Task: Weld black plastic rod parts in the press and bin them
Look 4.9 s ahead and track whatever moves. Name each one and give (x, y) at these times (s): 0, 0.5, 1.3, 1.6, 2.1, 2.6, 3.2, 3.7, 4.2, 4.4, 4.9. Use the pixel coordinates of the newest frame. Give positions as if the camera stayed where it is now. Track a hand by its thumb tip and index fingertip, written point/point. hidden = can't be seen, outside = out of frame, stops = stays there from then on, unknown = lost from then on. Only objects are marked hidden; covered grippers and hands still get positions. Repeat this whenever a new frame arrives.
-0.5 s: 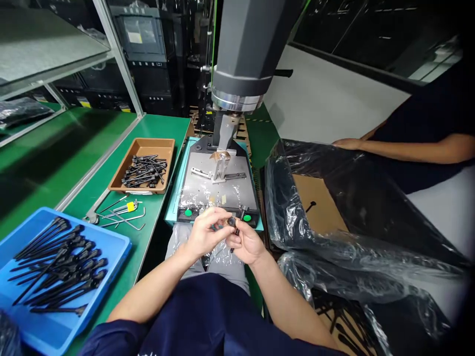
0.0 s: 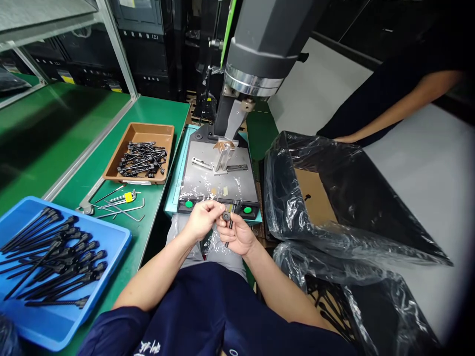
black plastic rod with round head: (229, 221) (228, 220) (229, 217) (229, 216) (234, 213) (228, 209) (228, 211) (229, 209) (228, 209) (230, 206) (225, 163)
small round black cap: (226, 216) (225, 213) (227, 211) (226, 209) (224, 203) (230, 204) (232, 206) (233, 205) (234, 204) (236, 201) hidden
left hand: (226, 205)/(224, 213) (229, 216)/(228, 209) (226, 219)/(232, 204) (226, 214)/(229, 205) (225, 207)/(225, 200) (230, 207)/(231, 200) (232, 210)/(230, 203) (231, 210)/(230, 204) (231, 211)/(234, 205) (234, 205)/(235, 202) (228, 156)/(225, 153)
right hand: (230, 214)/(222, 219) (230, 213)/(222, 215) (230, 209)/(223, 213) (226, 204)/(222, 212) (232, 202)/(223, 209) (229, 212)/(224, 215) (230, 213)/(227, 220) (230, 213)/(227, 222) (231, 212)/(228, 219) (234, 207)/(229, 217) (234, 199)/(232, 191)

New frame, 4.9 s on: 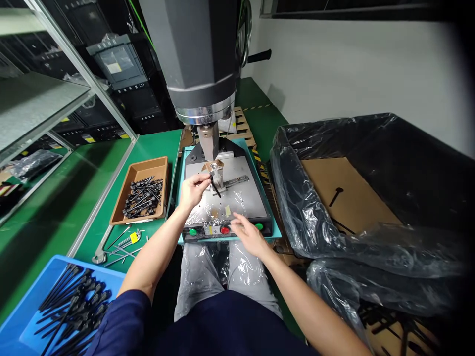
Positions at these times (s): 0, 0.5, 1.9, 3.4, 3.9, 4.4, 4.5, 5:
black plastic rod with round head: (215, 186) (217, 174) stops
clear plastic film sheet: (221, 247) (221, 247) (223, 249) (215, 192) stops
left hand: (211, 181)/(210, 178) (214, 167)/(213, 165) (189, 202)/(187, 197) (178, 154)/(174, 156) (206, 170)/(207, 165) (224, 174)/(224, 161) (224, 174)/(224, 160) (188, 194)/(187, 184)
right hand: (232, 225)/(231, 214) (247, 240)/(243, 233) (243, 200)/(245, 195) (225, 147)/(227, 147) (234, 151)/(238, 152) (232, 163)/(236, 160) (232, 164)/(235, 162) (242, 158)/(246, 158)

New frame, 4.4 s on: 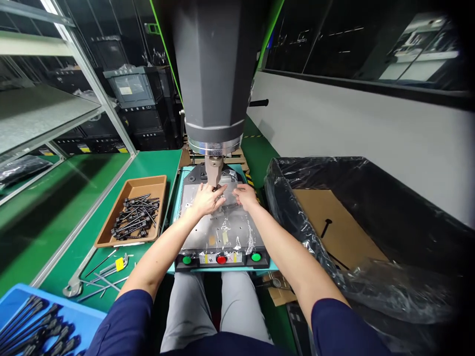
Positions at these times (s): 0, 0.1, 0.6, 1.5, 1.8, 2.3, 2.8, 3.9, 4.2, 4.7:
clear plastic film sheet: (217, 220) (216, 220) (216, 217) (213, 219) (213, 219) (213, 219) (213, 219) (213, 252) (218, 296) (218, 288)
left hand: (225, 199)/(226, 186) (225, 199)/(226, 185) (190, 218)/(190, 206) (185, 259)/(174, 263) (185, 259)/(177, 270) (185, 272)/(179, 283) (188, 284)/(180, 298) (172, 283)/(167, 269) (177, 318)/(169, 303) (181, 302)/(170, 287)
right hand: (232, 188)/(236, 185) (232, 189)/(235, 187) (242, 184)/(245, 184) (258, 256)/(264, 248) (258, 257)/(265, 248) (259, 259)/(263, 248) (265, 247)/(270, 239) (248, 268)/(254, 253) (256, 298)/(263, 285) (253, 287)/(261, 280)

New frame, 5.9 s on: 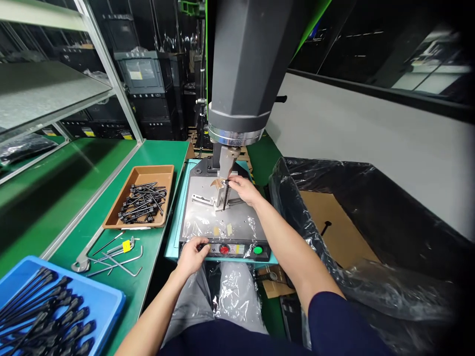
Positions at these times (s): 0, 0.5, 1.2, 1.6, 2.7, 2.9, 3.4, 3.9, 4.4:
black plastic rod with round head: (226, 193) (225, 235) (219, 267) (219, 267) (233, 249) (234, 249) (237, 238) (226, 193) (226, 189)
left hand: (208, 245)/(209, 242) (220, 242)/(218, 229) (215, 248)/(213, 243) (215, 249)/(212, 244) (227, 237)/(227, 232) (230, 234)/(228, 230) (234, 225)/(232, 219) (225, 186)/(224, 183) (225, 183)/(225, 182)
right hand: (228, 182)/(225, 181) (226, 232)/(224, 224) (213, 254)/(214, 241) (214, 254)/(213, 242) (227, 239)/(229, 230) (229, 237)/(231, 228) (234, 228)/(236, 222) (242, 220)/(241, 217) (246, 226)/(245, 224)

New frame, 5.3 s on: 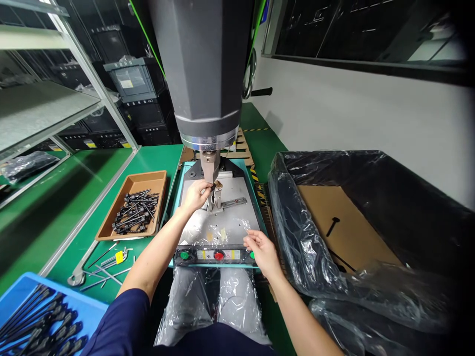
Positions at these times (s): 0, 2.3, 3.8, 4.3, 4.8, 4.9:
clear plastic film sheet: (212, 279) (209, 204) (207, 215) stops
left hand: (210, 188)/(214, 187) (176, 165)/(174, 165) (187, 251)/(177, 245) unknown
right hand: (246, 236)/(247, 232) (250, 164)/(255, 167) (260, 253)/(267, 238) (259, 255)/(268, 242) (261, 255)/(266, 242) (265, 249)/(269, 241)

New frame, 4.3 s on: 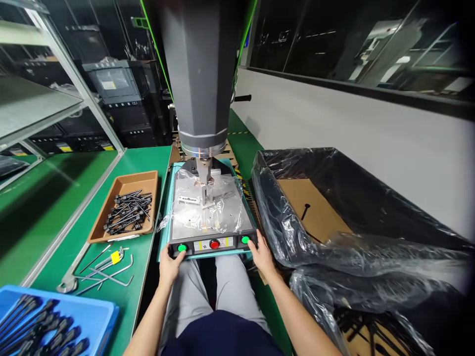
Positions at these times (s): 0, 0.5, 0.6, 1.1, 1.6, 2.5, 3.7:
black plastic rod with round head: (205, 192) (205, 192) (205, 192) (205, 192) (205, 192) (206, 188) (213, 254)
clear plastic film sheet: (203, 208) (203, 208) (203, 208) (206, 204) (210, 243) (211, 264) (211, 264)
right hand: (250, 240)/(256, 229) (251, 239)/(255, 229) (254, 234)/(257, 227) (230, 211)/(234, 205) (241, 258)/(244, 249) (210, 186)/(211, 183) (206, 240)/(204, 232)

